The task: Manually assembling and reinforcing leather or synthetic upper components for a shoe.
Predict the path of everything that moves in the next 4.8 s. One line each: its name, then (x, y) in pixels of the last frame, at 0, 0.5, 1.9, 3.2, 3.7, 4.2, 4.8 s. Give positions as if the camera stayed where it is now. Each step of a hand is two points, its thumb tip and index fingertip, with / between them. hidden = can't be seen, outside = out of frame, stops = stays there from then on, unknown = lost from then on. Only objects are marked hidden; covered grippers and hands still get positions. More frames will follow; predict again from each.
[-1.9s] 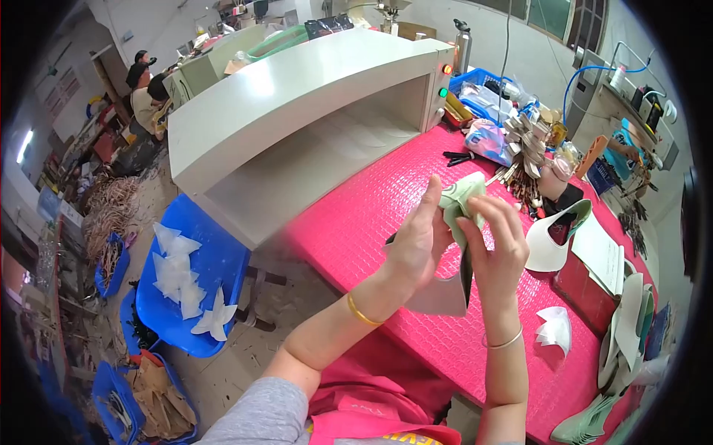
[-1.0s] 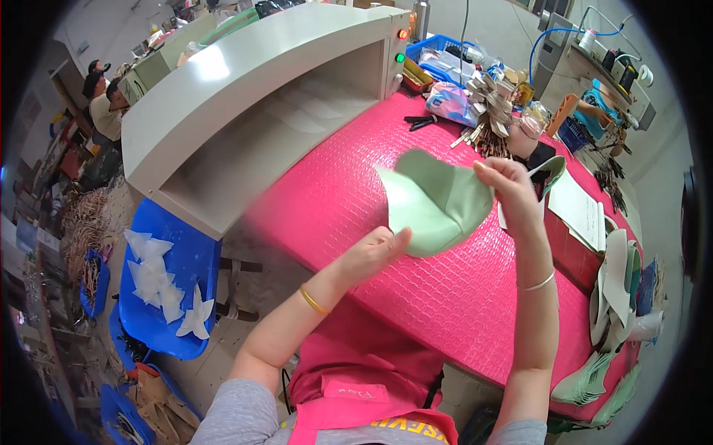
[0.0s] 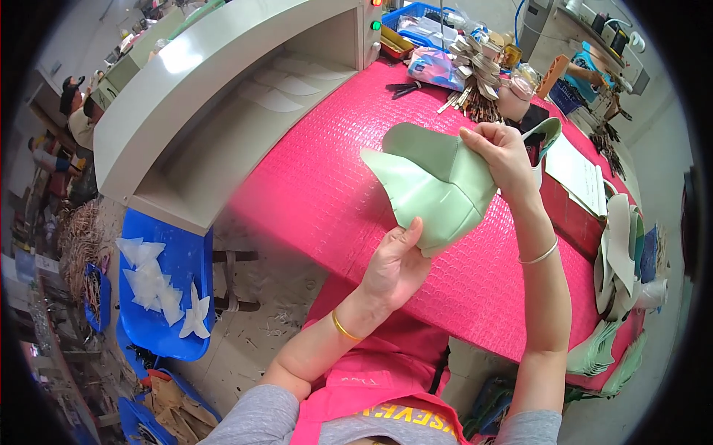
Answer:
mint green shoe upper with teal lining: (435, 187) (438, 182) (438, 253) (436, 170) (428, 212) (408, 196) (404, 196)
left hand: (414, 216)/(435, 216) (432, 250)/(436, 214) (452, 193)/(455, 185) (463, 212)/(452, 207) (423, 259)/(424, 255) (423, 244)/(422, 242) (427, 235)/(413, 227)
right hand: (459, 129)/(465, 147) (472, 129)/(475, 148) (463, 278)/(463, 229) (493, 212)/(493, 210) (461, 256)/(457, 245) (454, 240)/(455, 234) (443, 238)/(448, 225)

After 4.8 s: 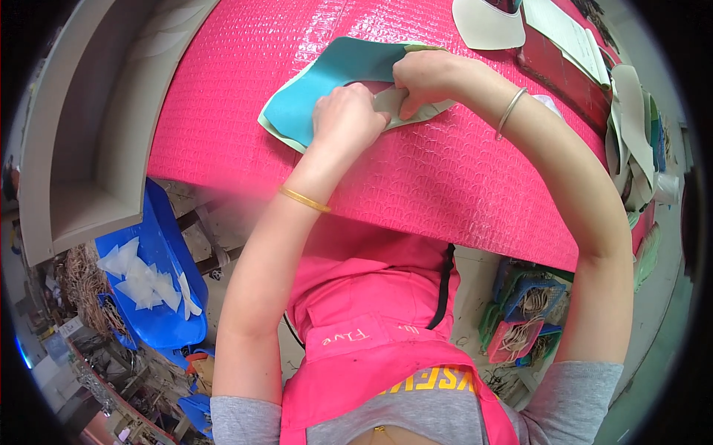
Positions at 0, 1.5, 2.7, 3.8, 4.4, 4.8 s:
mint green shoe upper with teal lining: (340, 76) (344, 79) (414, 52) (423, 73) (404, 78) (407, 81)
left hand: (385, 117)/(365, 112) (434, 141)/(437, 111) (445, 131)/(451, 105) (367, 175)/(366, 169) (370, 176)/(371, 163) (378, 169)/(384, 147)
right hand: (409, 117)/(412, 98) (435, 99)/(432, 92) (455, 89)/(454, 83) (409, 126)/(399, 100) (404, 119)/(389, 102) (402, 116)/(396, 103)

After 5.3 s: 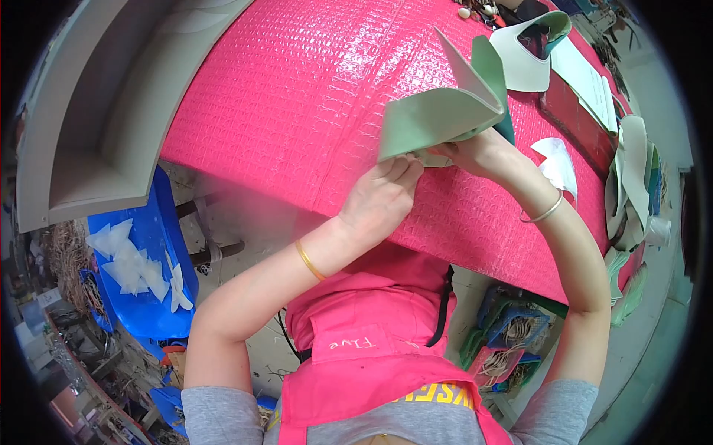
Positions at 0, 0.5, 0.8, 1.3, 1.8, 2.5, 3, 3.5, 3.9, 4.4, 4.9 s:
mint green shoe upper with teal lining: (448, 111) (445, 97) (453, 111) (440, 122) (451, 115) (450, 110) (466, 113) (466, 109) (463, 112) (450, 110) (461, 149)
left hand: (402, 189)/(415, 162) (414, 185)/(424, 159) (401, 197)/(407, 181) (410, 203)/(423, 170) (424, 201)/(436, 169) (445, 192)/(453, 161) (461, 189)/(465, 157) (487, 203)/(480, 148) (397, 191)/(407, 162) (404, 201)/(415, 180) (437, 229)/(453, 199)
right hand: (438, 147)/(428, 130) (428, 142)/(421, 124) (464, 160)/(456, 139) (438, 144)/(430, 131) (444, 147)/(438, 127) (458, 139)/(453, 129) (475, 129)/(463, 112) (476, 137)/(468, 122) (423, 192)/(423, 142) (476, 191)/(468, 170) (498, 230)/(495, 206)

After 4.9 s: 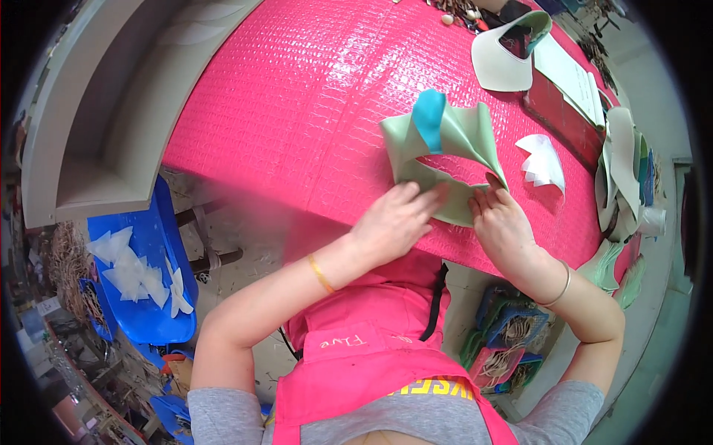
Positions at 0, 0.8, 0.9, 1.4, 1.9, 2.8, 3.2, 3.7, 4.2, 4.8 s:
mint green shoe upper with teal lining: (446, 150) (464, 160) (465, 163) (467, 170) (482, 142) (401, 164) (414, 167) (392, 162) (425, 182) (401, 152)
left hand: (425, 228)/(439, 199) (445, 249)/(446, 232) (437, 258)/(441, 242) (454, 241)/(449, 217) (454, 220)/(454, 198) (337, 179)/(313, 135) (393, 94)/(374, 94) (365, 96)/(355, 102) (380, 104)/(374, 105) (355, 210)/(367, 176)
right hand: (486, 227)/(481, 204) (470, 259)/(489, 247) (472, 255)/(487, 245) (478, 175)/(480, 188) (445, 137)/(478, 159) (424, 209)/(429, 175) (439, 185)/(437, 172) (412, 176)/(408, 162) (472, 162)/(459, 140) (438, 167)/(426, 158)

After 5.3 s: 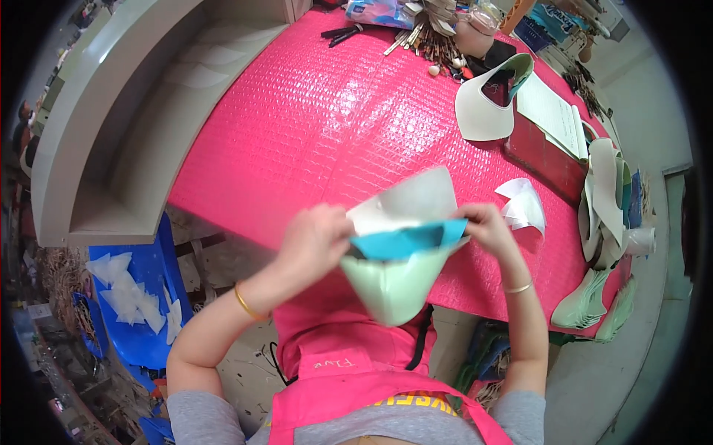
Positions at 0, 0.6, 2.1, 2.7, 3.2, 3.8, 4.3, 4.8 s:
mint green shoe upper with teal lining: (403, 243) (394, 218) (382, 245) (384, 251) stops
left hand: (340, 240)/(346, 235) (388, 291)/(390, 273) (373, 276)/(373, 247) (373, 275)/(372, 248) (371, 275)/(373, 244) (370, 263)/(373, 233) (372, 258)/(376, 226) (378, 243)/(383, 214)
right hand: (458, 225)/(452, 222) (409, 197)/(410, 175) (378, 218)/(371, 206) (383, 219)/(378, 203) (373, 218)/(369, 204) (373, 209)/(372, 197) (378, 206)/(377, 191) (388, 199)/(387, 184)

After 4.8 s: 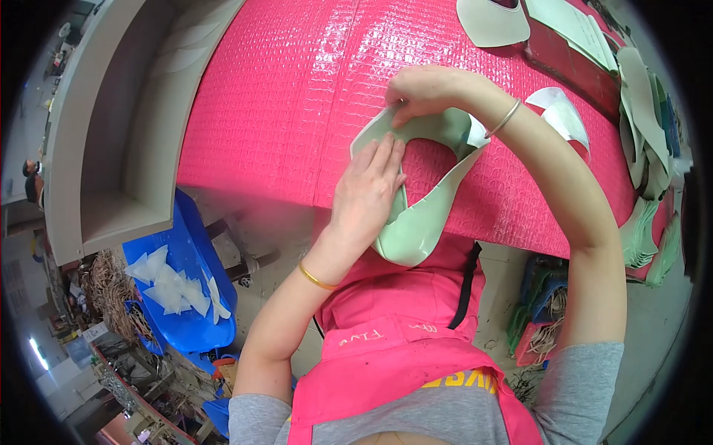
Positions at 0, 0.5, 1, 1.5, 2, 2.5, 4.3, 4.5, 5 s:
mint green shoe upper with teal lining: (414, 180) (422, 177) (423, 168) (449, 179) (451, 182) (454, 176) (471, 180) (462, 186) (437, 212)
left hand: (401, 175)/(400, 141) (407, 167)/(410, 138) (406, 201)/(410, 184) (422, 193)/(426, 158) (429, 181)/(434, 150) (438, 175)/(439, 147) (485, 122)/(485, 96) (509, 132)/(508, 129) (482, 167)/(485, 164)
right hand: (404, 125)/(401, 109) (417, 122)/(422, 109) (442, 141)/(434, 116) (433, 136)/(429, 121) (429, 130)/(432, 117) (438, 125)/(444, 108) (514, 166)/(511, 157) (505, 185)/(495, 158) (495, 205)/(482, 183)

